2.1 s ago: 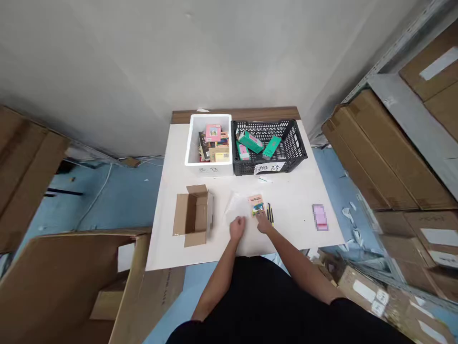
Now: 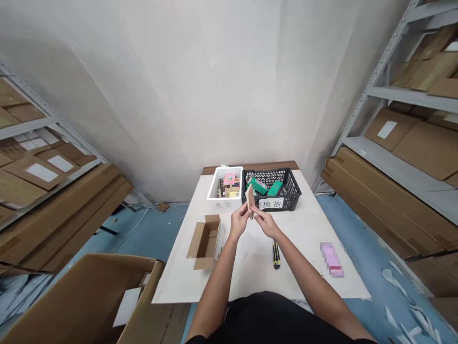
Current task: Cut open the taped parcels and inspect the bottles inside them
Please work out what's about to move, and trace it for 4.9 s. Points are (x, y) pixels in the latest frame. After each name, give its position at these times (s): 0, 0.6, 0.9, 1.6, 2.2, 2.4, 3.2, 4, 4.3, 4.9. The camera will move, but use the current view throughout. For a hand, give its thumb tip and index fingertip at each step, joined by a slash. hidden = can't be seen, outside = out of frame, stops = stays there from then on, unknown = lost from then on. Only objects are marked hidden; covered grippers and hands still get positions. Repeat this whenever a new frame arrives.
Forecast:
small orange printed product box: (250, 199) (252, 203) (248, 207) (230, 188) (227, 184) (227, 184) (227, 184) (227, 184) (227, 184) hidden
open brown cardboard box: (205, 242) (205, 242) (205, 242) (205, 242) (205, 242) (205, 242) (205, 242) (214, 238) (219, 237) (260, 233)
translucent white wrapping sheet: (247, 252) (247, 252) (247, 252) (247, 252) (247, 252) (250, 248) (240, 244) (205, 242) (208, 244) (245, 236)
left hand: (251, 211)/(251, 201) (250, 209)/(247, 199) (243, 209)/(240, 201) (214, 188)/(211, 184) (237, 242)/(238, 239) (242, 265)/(241, 258) (229, 257)/(234, 251) (207, 271)/(210, 264) (206, 266)/(211, 259) (236, 258)/(238, 250)
right hand: (254, 216)/(250, 209) (256, 211)/(252, 202) (253, 209)/(254, 200) (234, 185)/(237, 178) (259, 238)/(258, 231) (263, 269)/(262, 255) (248, 242)/(250, 237) (204, 259)/(202, 260) (219, 266)/(219, 258) (255, 265)/(254, 262)

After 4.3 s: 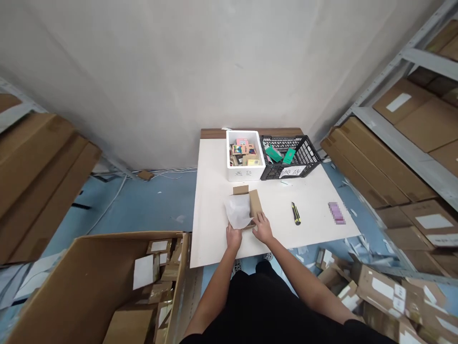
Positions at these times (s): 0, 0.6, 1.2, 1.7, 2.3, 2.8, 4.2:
open brown cardboard box: (247, 204) (295, 198) (454, 291) outside hidden hidden hidden
translucent white wrapping sheet: (238, 211) (281, 201) (444, 283) outside hidden hidden hidden
left hand: (241, 229)/(243, 223) (280, 221)/(280, 214) (448, 321)/outside outside (389, 266)/(405, 255) (251, 268)/(251, 250) (147, 280)/(139, 275)
right hand: (255, 229)/(251, 222) (295, 224)/(294, 221) (438, 320)/(433, 314) outside (422, 270)/(423, 258) (270, 254)/(266, 237) (151, 254)/(142, 248)

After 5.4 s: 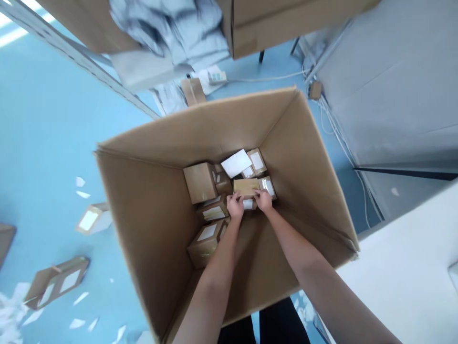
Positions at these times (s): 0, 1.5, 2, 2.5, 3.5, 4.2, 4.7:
small taped parcel with white label: (246, 191) outside outside outside outside outside outside
left hand: (241, 197)/(238, 191) outside/(435, 339) outside outside outside/(449, 330) outside/(453, 338) outside/(453, 339)
right hand: (256, 195)/(253, 190) outside outside outside outside outside outside

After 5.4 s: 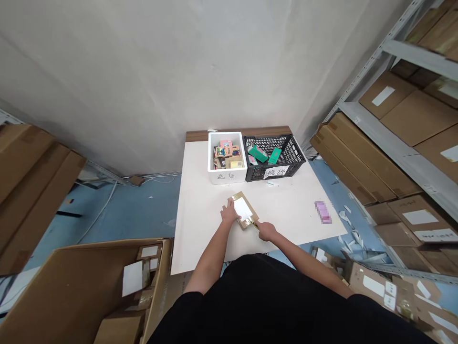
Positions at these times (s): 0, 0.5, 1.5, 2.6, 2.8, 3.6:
black and yellow utility knife: (255, 223) (272, 209) (277, 210) (273, 215) (271, 213) (263, 207)
small taped parcel with white label: (243, 210) (247, 209) (250, 207) (256, 208) (249, 206) (237, 208)
left hand: (241, 218)/(234, 200) (248, 217)/(241, 204) (257, 214)/(249, 203) (251, 206)/(247, 199) (243, 210)/(239, 203) (241, 220)/(238, 206)
right hand: (263, 234)/(256, 226) (280, 214)/(269, 210) (271, 204)/(275, 210) (267, 211)/(270, 215) unknown

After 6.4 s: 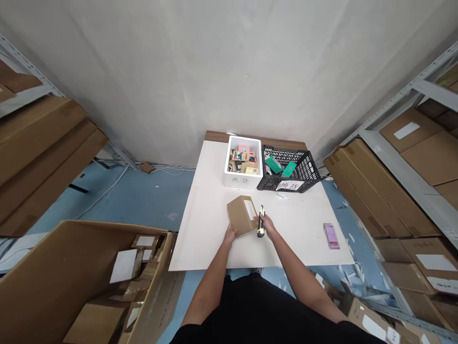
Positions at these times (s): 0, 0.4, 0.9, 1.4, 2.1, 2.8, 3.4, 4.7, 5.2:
black and yellow utility knife: (261, 224) (253, 226) (237, 203) (237, 206) (249, 231) (259, 209) (265, 224) (258, 225) (260, 220)
left hand: (238, 229)/(232, 216) (235, 218)/(229, 204) (238, 225)/(234, 206) (236, 226)/(234, 206) (237, 226)/(233, 206) (241, 226)/(236, 218) (243, 220)/(242, 209) (236, 212)/(236, 205) (237, 221)/(242, 211)
right hand: (257, 212)/(256, 216) (250, 216)/(250, 220) (239, 208)/(238, 199) (237, 210)/(236, 202) (254, 243)/(248, 232) (256, 211)/(260, 208) (261, 213)/(261, 222) (252, 220)/(255, 224) unknown

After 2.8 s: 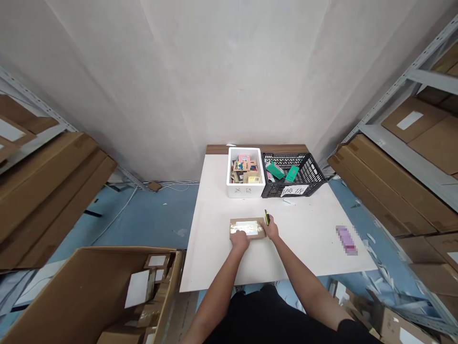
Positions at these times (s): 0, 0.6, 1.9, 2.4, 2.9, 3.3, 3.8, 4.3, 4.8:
black and yellow utility knife: (267, 219) (274, 234) (268, 237) (269, 230) (270, 225) (273, 241) (275, 246) (286, 267) (288, 232)
small taped parcel with white label: (247, 228) (247, 225) (250, 226) (252, 229) (246, 234) (247, 234) (248, 235) (250, 235) (259, 235)
left hand: (249, 239)/(244, 231) (251, 232)/(250, 221) (243, 225)/(242, 217) (245, 234)/(249, 223) (250, 240)/(246, 226) (252, 239)/(250, 225) unknown
right hand: (263, 222)/(267, 218) (269, 223)/(270, 233) (260, 231)/(265, 236) unknown

